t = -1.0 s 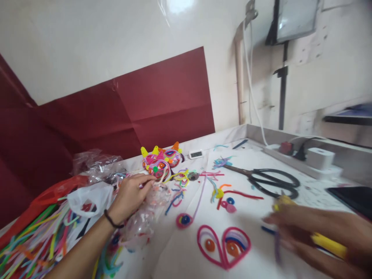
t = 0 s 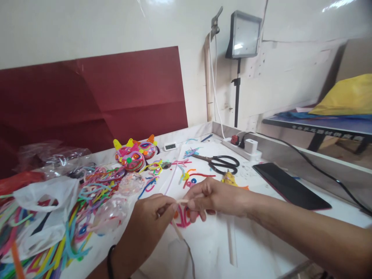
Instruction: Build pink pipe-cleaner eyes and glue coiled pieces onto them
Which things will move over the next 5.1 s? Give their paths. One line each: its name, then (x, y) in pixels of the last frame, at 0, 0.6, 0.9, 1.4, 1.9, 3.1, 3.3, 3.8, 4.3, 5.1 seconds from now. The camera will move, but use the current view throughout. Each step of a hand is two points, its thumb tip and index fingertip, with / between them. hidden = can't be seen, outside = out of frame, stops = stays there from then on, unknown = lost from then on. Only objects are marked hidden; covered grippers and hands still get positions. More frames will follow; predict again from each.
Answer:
pale pink pipe cleaner: (182, 201) (181, 202) (177, 203) (170, 197) (169, 196) (167, 210) (166, 211) hidden hidden hidden
left hand: (176, 205)/(179, 215) (175, 206)/(176, 214) (173, 208)/(172, 219) (164, 198)/(163, 206) (165, 196)/(163, 210) (162, 213)/(166, 218) stops
right hand: (186, 208)/(186, 214) (191, 206)/(190, 211) (187, 204)/(190, 212) (174, 193)/(177, 200) (175, 196)/(176, 202) (178, 207)/(168, 214) (176, 210)/(167, 217) (169, 214)/(174, 214) (170, 214)/(174, 213) (177, 206)/(170, 216)

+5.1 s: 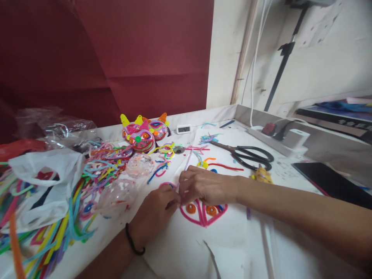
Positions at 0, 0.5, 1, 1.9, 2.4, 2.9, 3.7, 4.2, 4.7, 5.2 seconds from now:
left hand: (176, 203)/(181, 209) (176, 201)/(182, 210) (180, 200)/(182, 209) (178, 208)/(175, 214) (178, 212)/(180, 214) (179, 212)/(179, 215) (176, 207)/(181, 211) (172, 201)/(180, 198) (170, 196)/(178, 192) (174, 190)/(177, 189)
right hand: (193, 198)/(184, 209) (191, 205)/(189, 210) (188, 206)/(191, 208) (206, 183)/(196, 192) (212, 190)/(203, 196) (220, 182)/(206, 189) (222, 170)/(211, 177) (216, 162)/(212, 165) (198, 171)/(200, 167) (195, 172)/(197, 172)

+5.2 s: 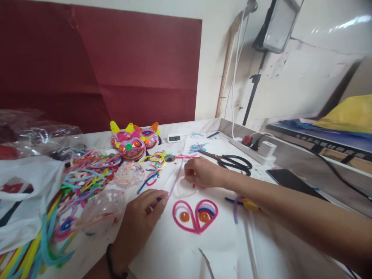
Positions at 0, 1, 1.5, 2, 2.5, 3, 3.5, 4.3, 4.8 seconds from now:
pale pink pipe cleaner: (182, 186) (173, 193) (174, 209) (169, 202) (173, 198) (180, 196) (183, 196) (181, 203) (182, 204)
left hand: (167, 198)/(170, 197) (172, 198)/(173, 204) (163, 192)/(166, 208) (165, 200)/(163, 214) (167, 204)/(167, 213) (177, 207)/(175, 217) (178, 204)/(173, 217) (173, 213)/(177, 214) (173, 216)/(177, 216)
right hand: (187, 179)/(188, 179) (177, 204)/(168, 196) (167, 199)/(174, 199) (180, 200)/(173, 205) (185, 196)/(179, 203) (188, 193)/(186, 197) (190, 194)/(190, 198) (192, 199)/(190, 207) (192, 201)/(190, 207)

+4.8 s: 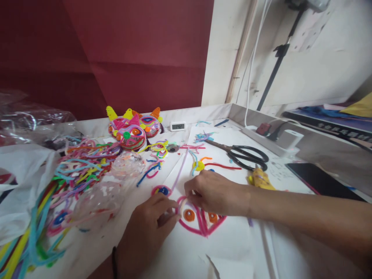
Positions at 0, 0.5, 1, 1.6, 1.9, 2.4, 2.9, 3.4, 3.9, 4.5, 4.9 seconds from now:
pale pink pipe cleaner: (186, 201) (186, 201) (187, 202) (189, 203) (189, 204) (196, 208) (200, 216) (199, 213) (199, 213) (195, 210) (194, 209)
left hand: (175, 214)/(180, 214) (178, 216)/(184, 216) (180, 215)/(186, 217) (178, 214)/(187, 212) (178, 214)/(188, 214) (178, 213)/(186, 219) (178, 212)/(183, 221) (180, 211)/(186, 218) (181, 212)/(180, 226) stops
right hand: (197, 197)/(195, 204) (194, 198)/(196, 204) (195, 201)/(197, 208) (198, 201)/(192, 203) (198, 202)/(193, 206) (197, 206)/(194, 212) (199, 215)/(195, 217) (202, 214)/(202, 222) (210, 218)/(211, 230) (208, 218)/(204, 228) (208, 214)/(197, 224)

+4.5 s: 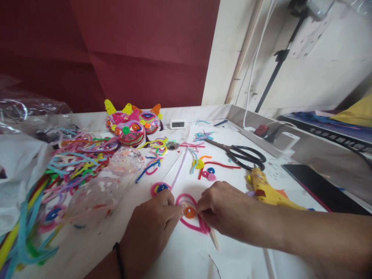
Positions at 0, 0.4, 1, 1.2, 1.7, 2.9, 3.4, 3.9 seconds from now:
pale pink pipe cleaner: (195, 208) (194, 206) (209, 216) (210, 215) (209, 215) (207, 218) (209, 222) (213, 217)
left hand: (181, 209)/(181, 223) (179, 210)/(180, 223) (179, 207)/(181, 218) (179, 209)/(181, 217) (177, 208)/(182, 215) (174, 209)/(180, 205) (175, 214)/(179, 207) (174, 198)/(179, 196)
right hand: (208, 215)/(204, 225) (208, 211)/(197, 221) (203, 213)/(198, 212) (202, 211)/(199, 210) (202, 216)/(201, 211) (198, 217)/(196, 211) (202, 217)/(200, 213) (207, 206)/(201, 209)

